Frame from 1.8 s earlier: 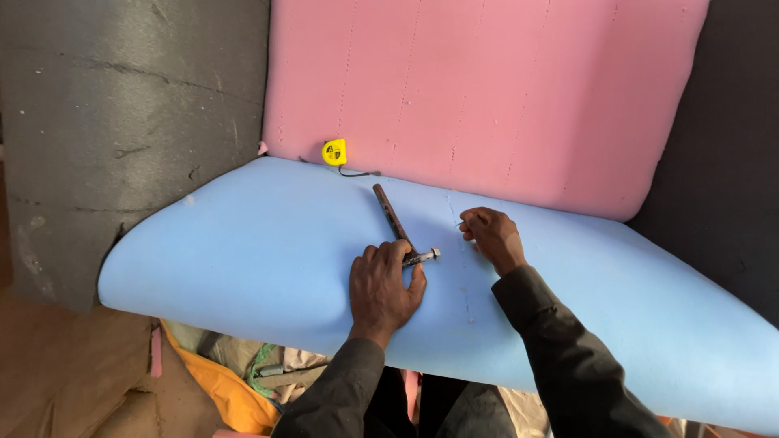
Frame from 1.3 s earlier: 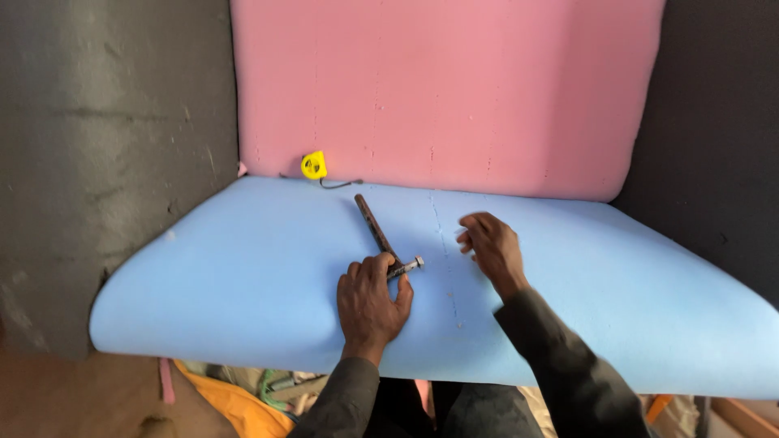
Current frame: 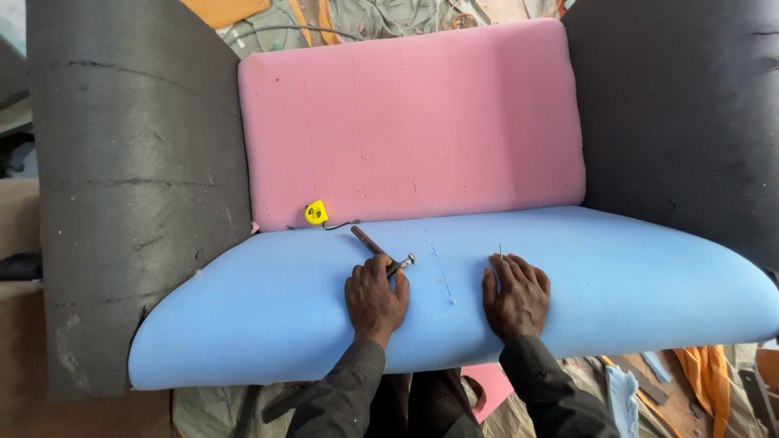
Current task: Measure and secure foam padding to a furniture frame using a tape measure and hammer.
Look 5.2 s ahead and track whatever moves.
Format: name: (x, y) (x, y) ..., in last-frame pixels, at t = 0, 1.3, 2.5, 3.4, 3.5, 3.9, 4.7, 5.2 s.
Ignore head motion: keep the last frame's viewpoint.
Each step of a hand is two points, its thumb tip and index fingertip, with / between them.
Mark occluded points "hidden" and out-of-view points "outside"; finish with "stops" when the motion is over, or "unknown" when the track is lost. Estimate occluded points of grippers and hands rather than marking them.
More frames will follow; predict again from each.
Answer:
metal hammer: (376, 251) (397, 202) (351, 176) stops
thin metal nail: (500, 251) (503, 249) (495, 242) (505, 243) (505, 242) (513, 237) (489, 246) (489, 243)
left hand: (401, 272)/(390, 265) (405, 200)/(400, 201) (437, 279)/(412, 261) stops
right hand: (488, 269)/(493, 261) (476, 269)/(495, 256) (472, 264)/(488, 249) (477, 260)/(497, 247) (477, 260)/(497, 247) (474, 261)/(504, 239) (469, 266)/(482, 254) (466, 263)/(482, 252)

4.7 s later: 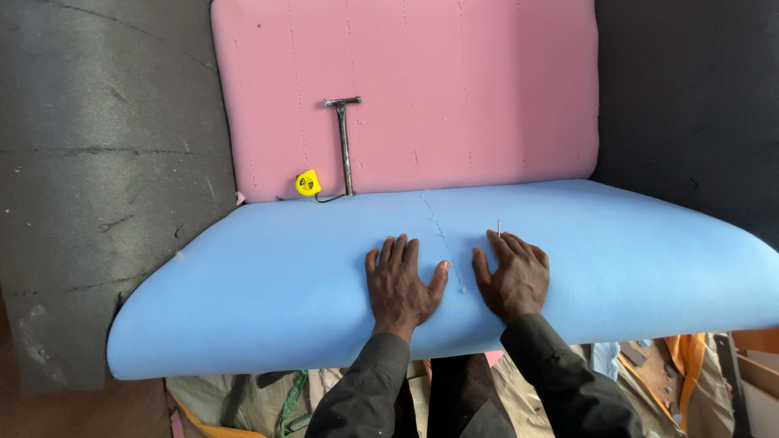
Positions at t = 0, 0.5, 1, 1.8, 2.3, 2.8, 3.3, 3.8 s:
yellow tape measure: (308, 183) (308, 183) (308, 183) (308, 183) (308, 183) (307, 173) (352, 180) (369, 197)
thin metal nail: (499, 227) (499, 225) (498, 226) (491, 223) (496, 229) (489, 218) (439, 205) (392, 193)
left hand: (446, 262)/(415, 243) (446, 260)/(418, 243) (446, 261)/(416, 241) (443, 263)/(416, 238) (400, 232)/(392, 225) (310, 186)/(300, 171) (354, 177)/(367, 172) (390, 202)/(385, 204)
right hand: (477, 249)/(490, 235) (474, 246)/(490, 233) (474, 246)/(490, 233) (472, 251)/(484, 230) (477, 257)/(489, 230) (471, 242)/(479, 222) (420, 189)/(423, 172) (392, 215)/(393, 205)

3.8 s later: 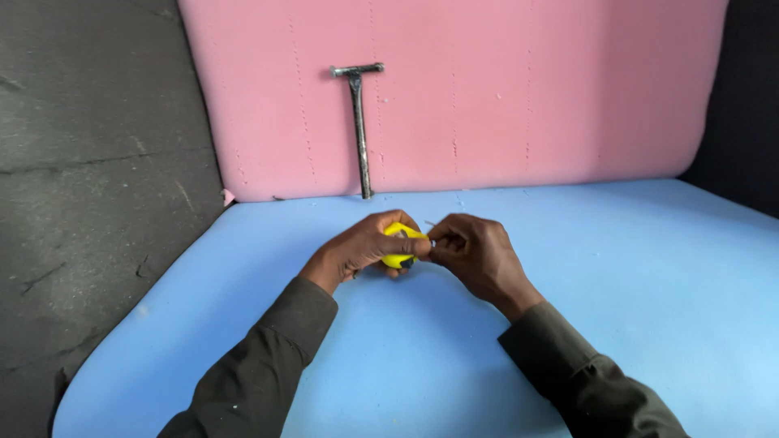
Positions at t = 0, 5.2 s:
thin metal nail: (430, 224) (673, 218)
left hand: (430, 246)/(419, 236) (54, 238)/(59, 246)
right hand: (429, 258)/(431, 242) (711, 223)/(702, 234)

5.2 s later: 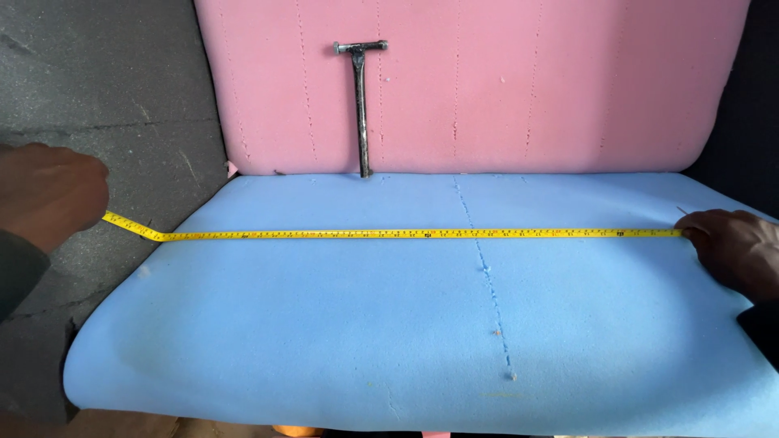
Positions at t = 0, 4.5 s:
left hand: (80, 196)/(84, 204) (113, 219)/(112, 212)
right hand: (721, 218)/(710, 229) (690, 226)/(675, 231)

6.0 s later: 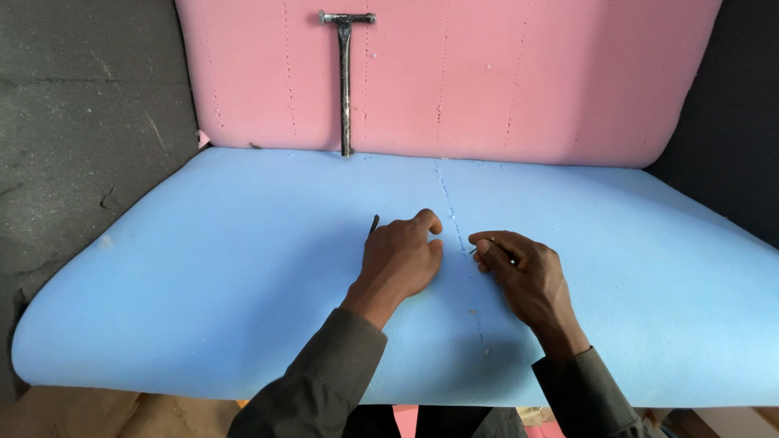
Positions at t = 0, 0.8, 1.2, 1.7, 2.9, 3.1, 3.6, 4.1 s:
thin metal nail: (473, 251) (469, 263) (467, 256) (468, 263) (475, 277) (475, 279) (483, 313) (485, 339)
right hand: (481, 242)/(474, 240) (474, 262)/(466, 258) (479, 255)/(465, 254) (479, 267)/(466, 265) (487, 273)/(475, 272) (484, 280)/(473, 274) (493, 319)/(480, 311) (493, 341)/(480, 329)

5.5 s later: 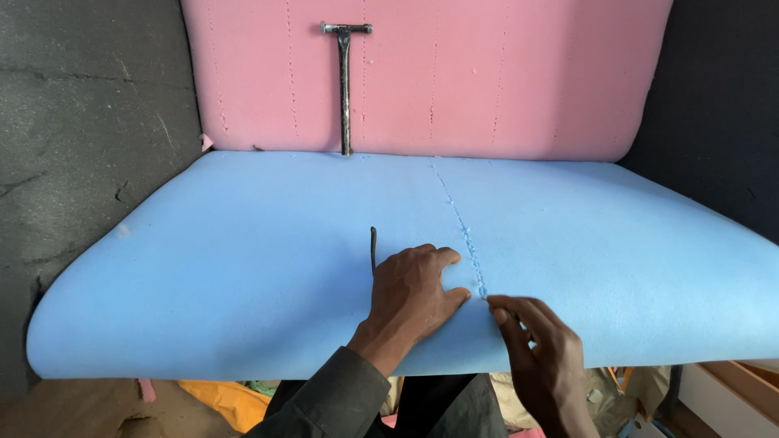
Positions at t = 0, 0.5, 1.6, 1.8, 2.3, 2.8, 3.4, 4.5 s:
thin metal nail: (487, 301) (484, 309) (500, 321) (493, 306) (496, 324) (494, 337) (498, 332) (488, 347)
left hand: (466, 293)/(457, 257) (464, 292)/(456, 255) (474, 285)/(456, 252) (474, 285)/(455, 252) (472, 281)/(459, 257) stops
right hand: (500, 310)/(486, 305) (500, 321)/(486, 313) (511, 334)/(499, 317) (505, 320)/(493, 305) (507, 336)/(497, 318) (505, 351)/(498, 330) (506, 349)/(499, 331) (495, 366)/(491, 363)

